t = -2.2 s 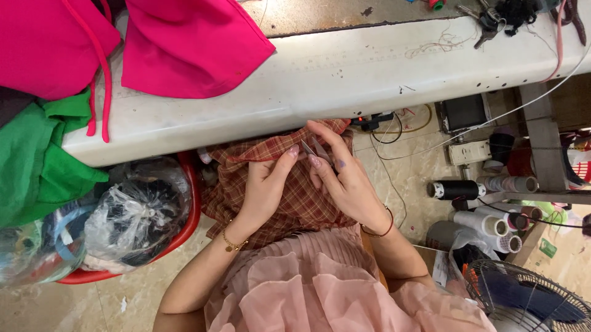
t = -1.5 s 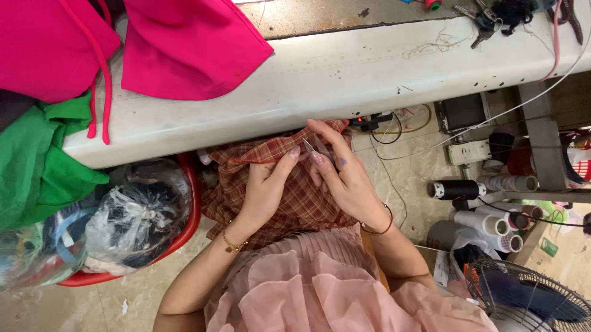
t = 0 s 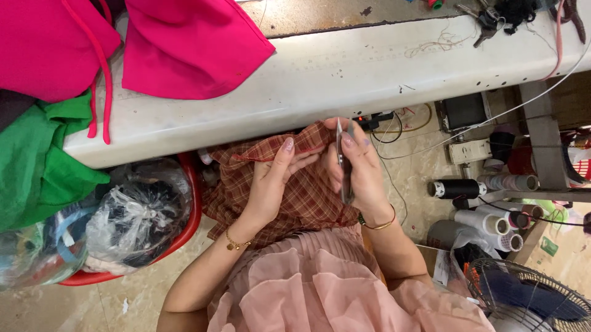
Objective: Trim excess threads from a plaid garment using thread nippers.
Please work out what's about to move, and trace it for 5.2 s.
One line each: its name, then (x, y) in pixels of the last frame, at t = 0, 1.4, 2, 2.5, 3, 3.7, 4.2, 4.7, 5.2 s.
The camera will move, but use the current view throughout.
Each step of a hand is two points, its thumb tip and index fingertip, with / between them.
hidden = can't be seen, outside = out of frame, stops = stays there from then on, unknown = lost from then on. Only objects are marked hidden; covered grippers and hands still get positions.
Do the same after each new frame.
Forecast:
metal thread nippers: (344, 162) (330, 148) (330, 143) (344, 151) (348, 147) (328, 151) (328, 152) (335, 160) (359, 158)
left hand: (286, 143)/(311, 137) (286, 147)/(300, 151) (292, 151)/(303, 160) (313, 165)/(302, 151) (301, 153)/(302, 145) (290, 139)/(297, 143) (290, 141)/(297, 145) (297, 144)/(302, 149) (301, 145)/(305, 152)
right hand: (349, 136)/(325, 125) (321, 155)/(328, 137) (322, 149)/(332, 144) (338, 148)/(331, 127) (343, 140)/(341, 131) (318, 158)/(325, 131) (319, 159)/(325, 133) (324, 159)/(323, 140) (338, 147)/(338, 144)

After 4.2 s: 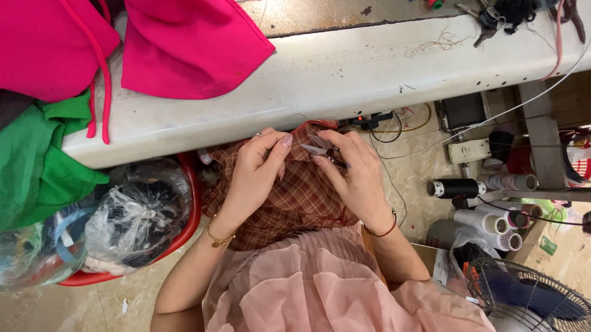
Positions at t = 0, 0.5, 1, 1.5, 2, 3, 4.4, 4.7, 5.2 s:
metal thread nippers: (326, 152) (333, 160) (357, 158) (335, 152) (330, 152) (360, 146) (331, 152) (330, 153) (351, 147)
left hand: (289, 141)/(296, 145) (295, 144)/(300, 149) (300, 145)/(303, 152) (295, 142)/(301, 149) (296, 143)/(303, 148) (308, 150)/(309, 157) (306, 145)/(311, 144) (306, 147)/(311, 145) (303, 157)/(311, 148)
right hand: (317, 159)/(324, 133) (322, 159)/(321, 140) (337, 146)/(337, 144) (323, 155)/(330, 132) (318, 155)/(330, 136) (350, 129)/(355, 134) (321, 157)/(335, 148) (321, 157)/(335, 155) (326, 144)/(329, 141)

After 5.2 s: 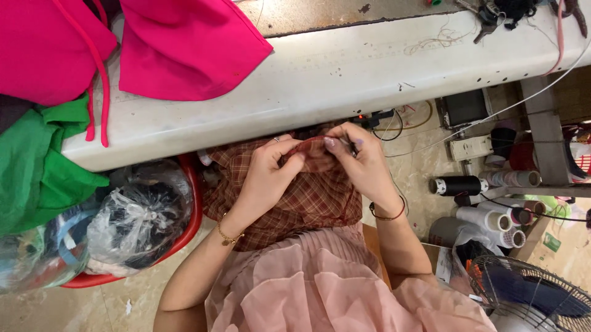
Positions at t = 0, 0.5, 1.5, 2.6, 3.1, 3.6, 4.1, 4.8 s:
metal thread nippers: (350, 146) (348, 170) (337, 173) (331, 156) (339, 148) (355, 136) (332, 142) (341, 138)
left hand: (301, 156)/(310, 147) (304, 161)/(314, 176) (294, 144)/(307, 146) (300, 150)/(301, 166) (301, 150)/(296, 171) (295, 142)/(312, 147) (290, 138)/(305, 148) (293, 141)/(311, 143)
right hand: (325, 144)/(328, 140) (335, 149)/(335, 142) (333, 159)/(318, 134) (324, 148)/(321, 110) (316, 140)/(320, 132) (338, 128)/(340, 129) (324, 148)/(339, 132) (333, 141)/(342, 133)

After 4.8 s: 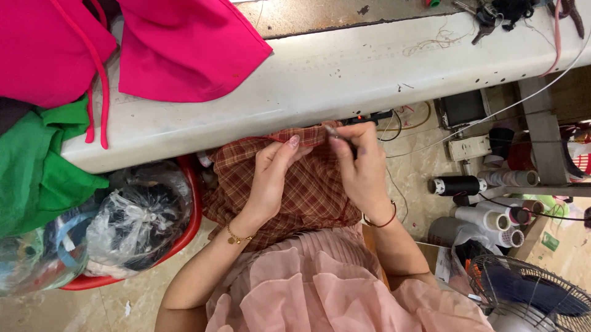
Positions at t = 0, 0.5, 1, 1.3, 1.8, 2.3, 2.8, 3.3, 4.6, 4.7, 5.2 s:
red-brown plaid garment: (294, 189) (296, 191) (291, 191) (291, 192) (287, 189) (275, 173) (285, 165) (296, 180) (290, 187) (289, 187) (296, 190)
metal thread nippers: (340, 138) (344, 146) (328, 176) (328, 182) (393, 190) (325, 185) (311, 197) (283, 228) (332, 154) (332, 152) (336, 150)
left hand: (292, 141)/(310, 143) (278, 136)/(294, 132) (302, 141)/(310, 141) (305, 144)/(310, 146) (256, 139)/(271, 147) (319, 189)/(314, 192) (299, 203)/(289, 203) (282, 179)/(286, 164) (283, 159)/(282, 151) (285, 160)/(285, 153) (293, 159)/(290, 147)
right hand: (332, 141)/(341, 133) (331, 144)/(333, 131) (333, 163)/(322, 151) (323, 166)/(321, 158) (374, 173)/(375, 171) (306, 190)/(311, 162) (302, 206)/(301, 188) (283, 232)/(271, 219) (313, 152)/(311, 147) (313, 148)/(312, 150) (310, 143)/(311, 149)

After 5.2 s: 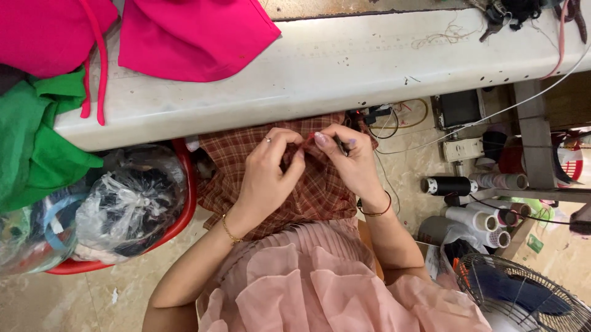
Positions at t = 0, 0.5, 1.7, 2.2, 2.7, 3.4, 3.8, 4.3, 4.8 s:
metal thread nippers: (342, 146) (345, 137) (320, 152) stops
right hand: (316, 137)/(316, 144) (321, 131)/(324, 138) (315, 156)/(307, 128) (314, 156)/(306, 130) (313, 154)/(305, 128) (315, 156)/(307, 130) (315, 156)/(307, 130) (316, 154)/(310, 133) (316, 152)/(311, 139)

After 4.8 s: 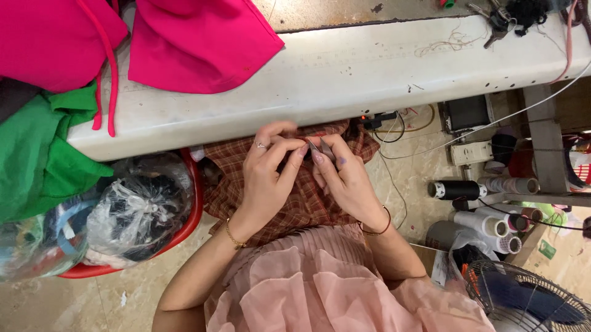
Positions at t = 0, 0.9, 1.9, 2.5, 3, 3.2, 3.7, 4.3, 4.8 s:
metal thread nippers: (322, 153) (324, 153) (325, 150) (340, 143) (347, 170) (328, 190) (328, 159) (318, 157) (319, 155)
left hand: (301, 151)/(300, 145) (299, 146)/(301, 141) (305, 151)/(311, 145) (304, 150)/(305, 145) (306, 160)/(302, 160) (308, 151)/(295, 153) (298, 149)/(293, 142) (299, 151)/(296, 142) (300, 151)/(299, 142)
right hand: (317, 155)/(311, 142) (316, 153)/(327, 146) (313, 152)/(323, 152) (325, 137)/(315, 130) (323, 144)/(327, 140) (315, 162)/(313, 156) (318, 161)/(321, 133) (314, 161)/(305, 134) (315, 160)/(307, 135)

